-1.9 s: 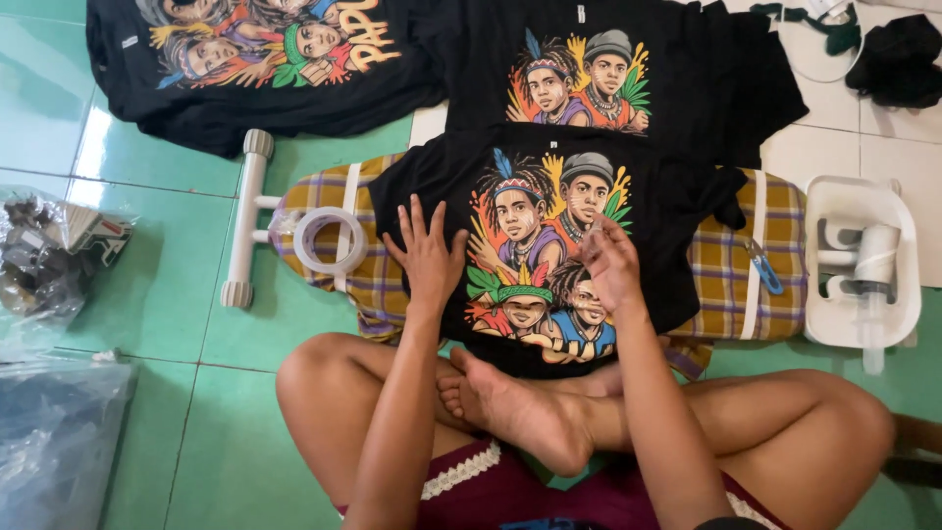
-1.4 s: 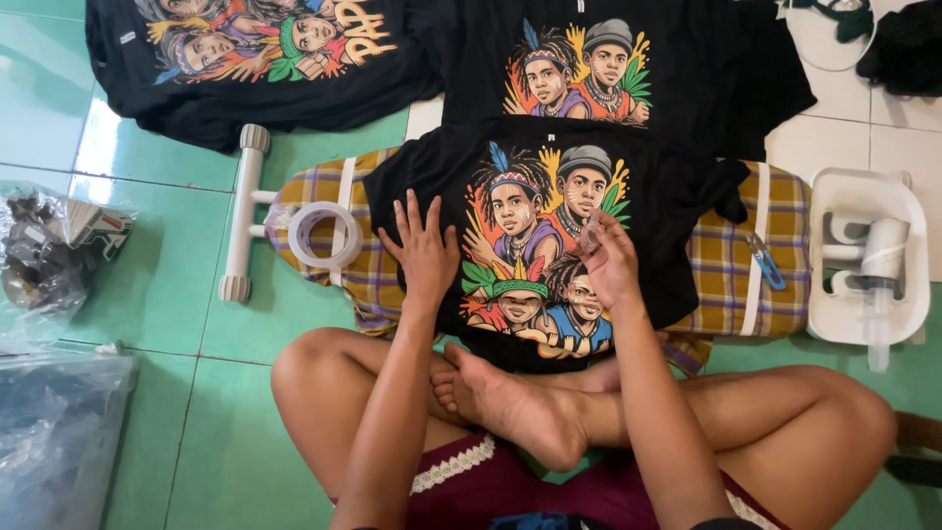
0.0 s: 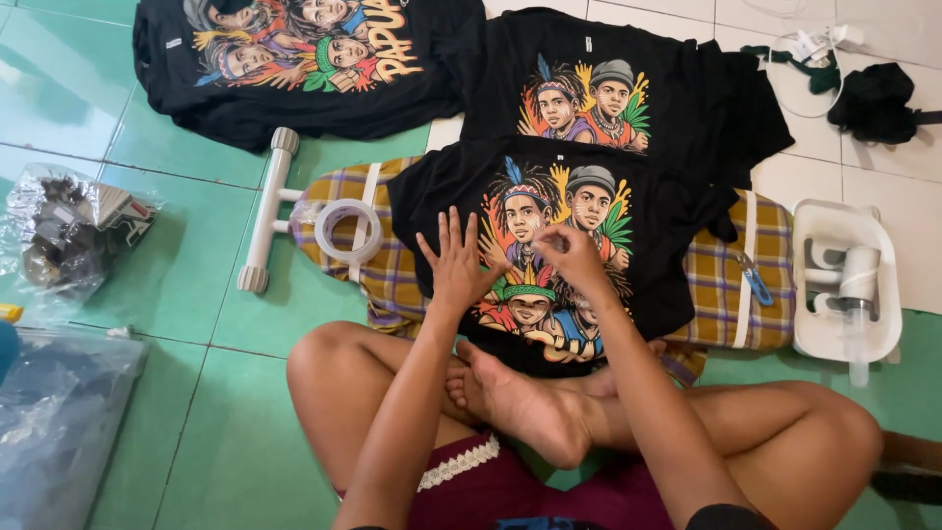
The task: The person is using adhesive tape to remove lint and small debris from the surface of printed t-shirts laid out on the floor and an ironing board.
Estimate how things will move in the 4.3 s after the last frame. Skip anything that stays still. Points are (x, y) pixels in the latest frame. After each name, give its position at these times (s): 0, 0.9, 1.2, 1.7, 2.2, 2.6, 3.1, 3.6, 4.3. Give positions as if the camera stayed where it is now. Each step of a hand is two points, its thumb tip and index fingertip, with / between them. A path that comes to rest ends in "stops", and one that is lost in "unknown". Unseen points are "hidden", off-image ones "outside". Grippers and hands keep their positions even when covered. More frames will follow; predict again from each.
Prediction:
piece of clear adhesive tape: (539, 244) (516, 167) (515, 168) (514, 172) (517, 168) (576, 125) (633, 203) (652, 247) (647, 269)
right hand: (534, 247)/(538, 242) (506, 178)/(513, 169) (505, 171)/(515, 166) (521, 185)/(526, 167) (526, 165)/(528, 158) (586, 127)/(586, 134) (650, 204)/(651, 195) (673, 245)/(670, 251) (659, 253)/(658, 261)

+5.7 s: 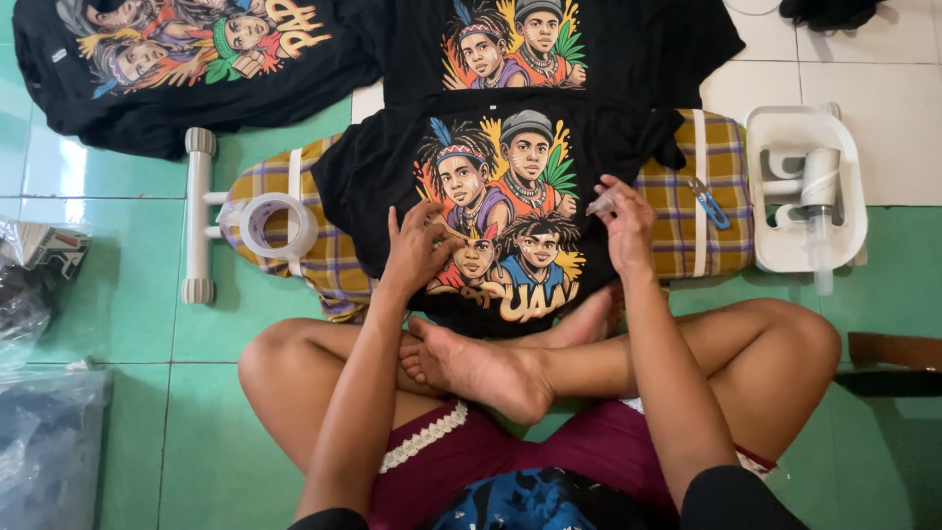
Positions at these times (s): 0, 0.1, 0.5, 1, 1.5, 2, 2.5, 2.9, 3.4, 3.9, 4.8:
black Papuan print t-shirt: (500, 221) (504, 226) (487, 226) (490, 202) (479, 182) (484, 191) stops
piece of clear adhesive tape: (602, 203) (616, 213) (632, 220) (668, 151) (612, 184) (589, 221) (585, 233) (567, 252) (615, 257) (600, 205) (487, 238)
left hand: (465, 246)/(447, 245) (460, 244)/(442, 238) (379, 242)/(350, 254) (333, 185)/(341, 180) (378, 217)/(345, 220) (371, 232)/(363, 245) (359, 241)/(347, 247) (364, 247)/(353, 252) (361, 258)/(342, 260) (436, 246)/(416, 228) (459, 229)/(476, 245)
right hand: (621, 190)/(615, 194) (634, 196)/(629, 203) (643, 213)/(646, 216) (680, 147)/(679, 152) (631, 177)/(634, 180) (597, 219)/(596, 219) (594, 231)/(593, 233) (577, 242)/(578, 246) (625, 249)/(625, 253) (627, 199)/(624, 196) (497, 245)/(498, 228)

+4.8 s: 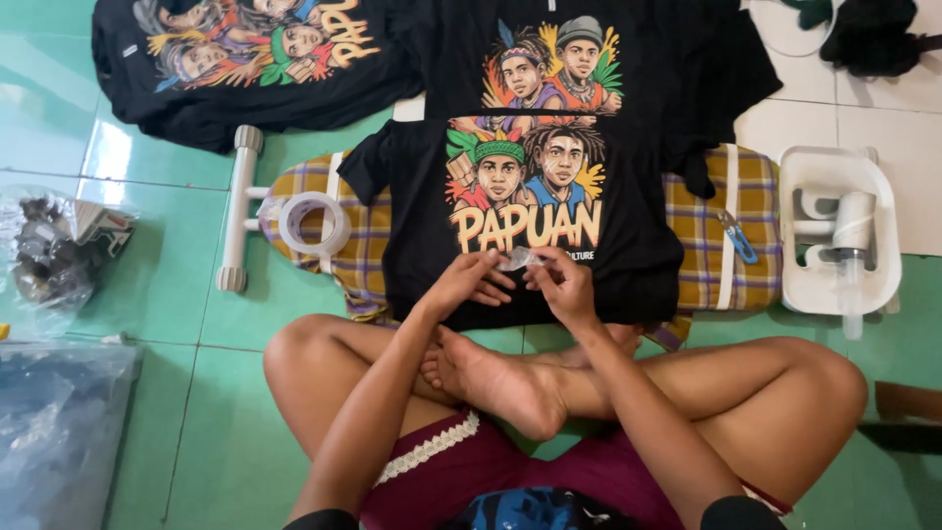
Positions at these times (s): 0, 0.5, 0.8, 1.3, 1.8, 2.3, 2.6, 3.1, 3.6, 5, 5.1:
piece of clear adhesive tape: (518, 259) (503, 277) (508, 271) (536, 276) (562, 236) (563, 240) (553, 243) (575, 239) stops
left hand: (491, 248)/(506, 264) (499, 273)/(500, 253) (498, 271)/(501, 250) (508, 282)/(513, 257) (515, 466)/(642, 392) outside/(748, 428) (627, 517)/(739, 386) (487, 265)/(455, 216) (459, 243)/(430, 208) (420, 251)/(436, 270) (416, 249)/(435, 266)
right hand: (528, 267)/(530, 250) (516, 285)/(518, 259) (517, 290)/(522, 246) (532, 268)/(533, 262) (564, 234)/(571, 224) (557, 243)/(570, 215) (554, 244)/(558, 230) (577, 234)/(584, 226) (575, 238)/(585, 225) stops

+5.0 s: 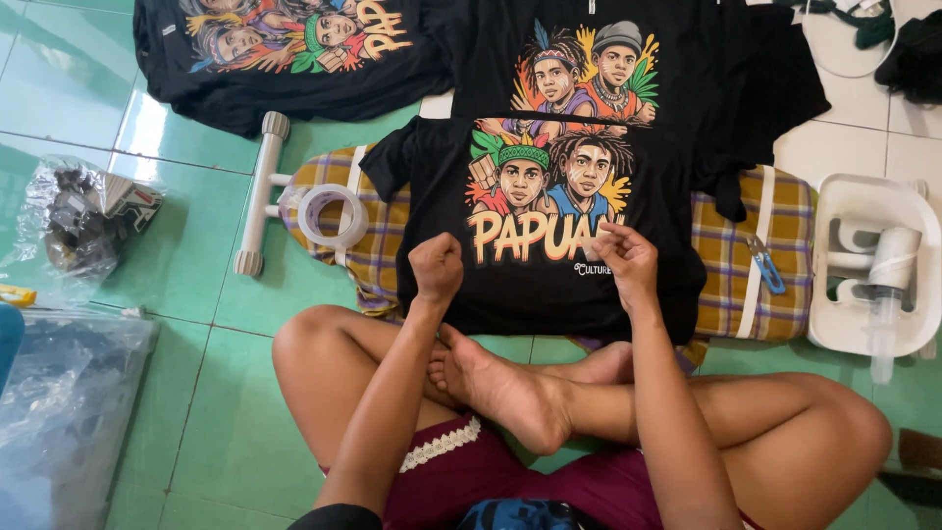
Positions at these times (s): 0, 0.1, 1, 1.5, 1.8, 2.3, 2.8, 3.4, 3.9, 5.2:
piece of clear adhesive tape: (593, 247) (594, 248) (592, 245) (593, 244) (592, 242) (591, 246) (592, 244) (632, 233) (631, 237) (625, 240)
left hand: (438, 242)/(452, 262) (433, 240)/(451, 258) (435, 222)/(444, 206) (441, 231)/(456, 240) (494, 244)/(480, 208) (502, 256)/(480, 203) (502, 256)/(480, 203) (519, 268)/(489, 209) (534, 291)/(533, 247) (487, 248)/(468, 199)
right hand: (591, 243)/(602, 224) (591, 244)/(601, 224) (590, 242)/(601, 222) (590, 241)/(600, 222) (590, 241)/(600, 224) (583, 244)/(594, 234) (581, 247)/(596, 229) (640, 227)/(650, 209) (630, 232)/(641, 215) (625, 231)/(637, 216)

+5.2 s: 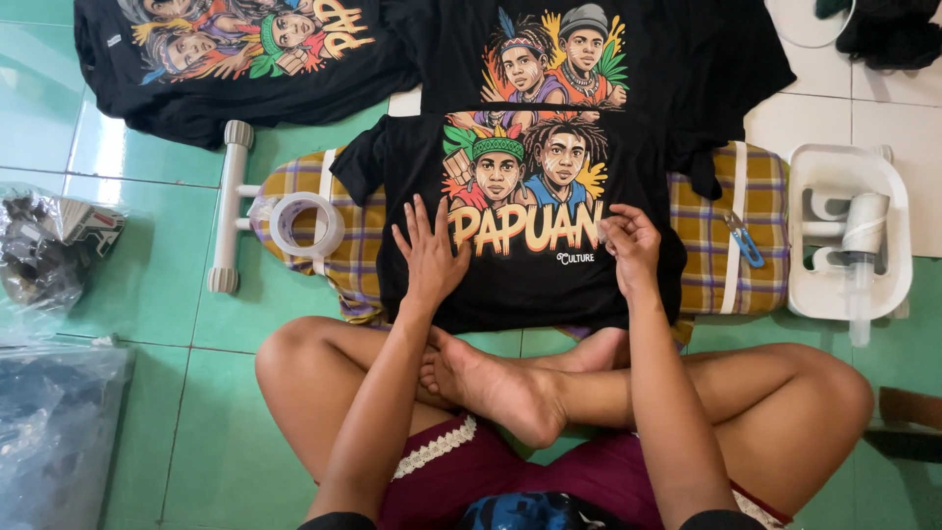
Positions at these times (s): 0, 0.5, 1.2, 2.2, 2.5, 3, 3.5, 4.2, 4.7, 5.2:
piece of clear adhesive tape: (603, 231) (600, 233) (528, 258) (601, 216) (585, 223) (568, 225) (574, 212) (605, 212) (565, 250) (559, 242)
left hand: (467, 248)/(444, 200) (482, 247)/(462, 206) (488, 247)/(443, 200) (483, 249)/(440, 196) (486, 252)/(448, 197) (500, 272)/(473, 203) (501, 273)/(474, 204) (503, 279)/(476, 212) (573, 267)/(546, 236) (559, 250)/(559, 243)
right hand: (603, 222)/(613, 206) (595, 229)/(604, 223) (534, 256)/(534, 239) (595, 212)/(604, 207) (580, 220)/(591, 209) (566, 226)/(572, 219) (572, 204)/(581, 197) (608, 187)/(615, 185) (565, 255)/(576, 231) (567, 245)/(568, 236)

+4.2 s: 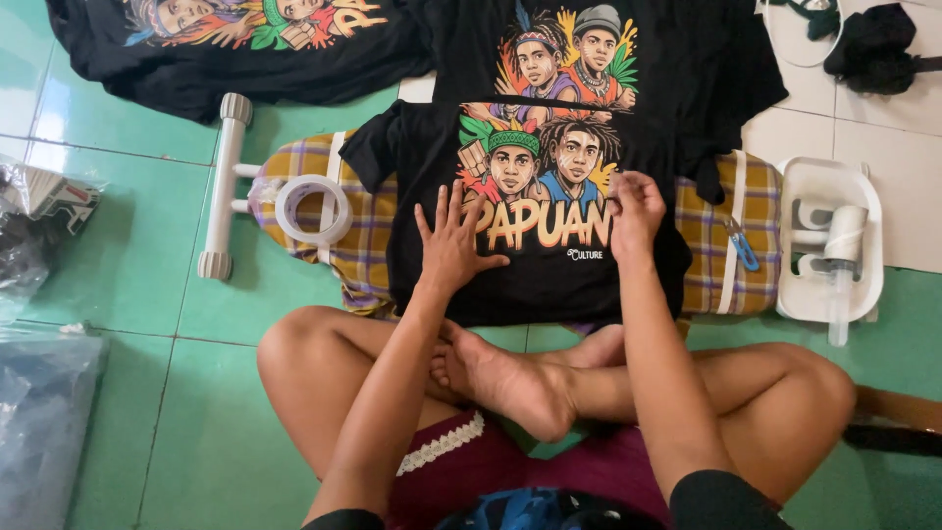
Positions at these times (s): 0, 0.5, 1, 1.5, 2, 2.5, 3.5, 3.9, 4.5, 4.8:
piece of clear adhesive tape: (612, 205) (570, 240) (566, 232) (568, 226) (560, 234) (566, 235) (559, 243) stops
left hand: (508, 267)/(483, 198) (581, 258)/(552, 226) (566, 241)/(565, 233) (548, 230)/(545, 223) (549, 236)/(550, 229) (553, 237)/(555, 235) stops
right hand: (616, 180)/(624, 178) (571, 246)/(581, 222) (575, 235)/(575, 227) (598, 233)/(586, 219) (568, 245)/(570, 237) (568, 251)/(568, 245) (561, 264)/(563, 255) (561, 272)/(562, 262) stops

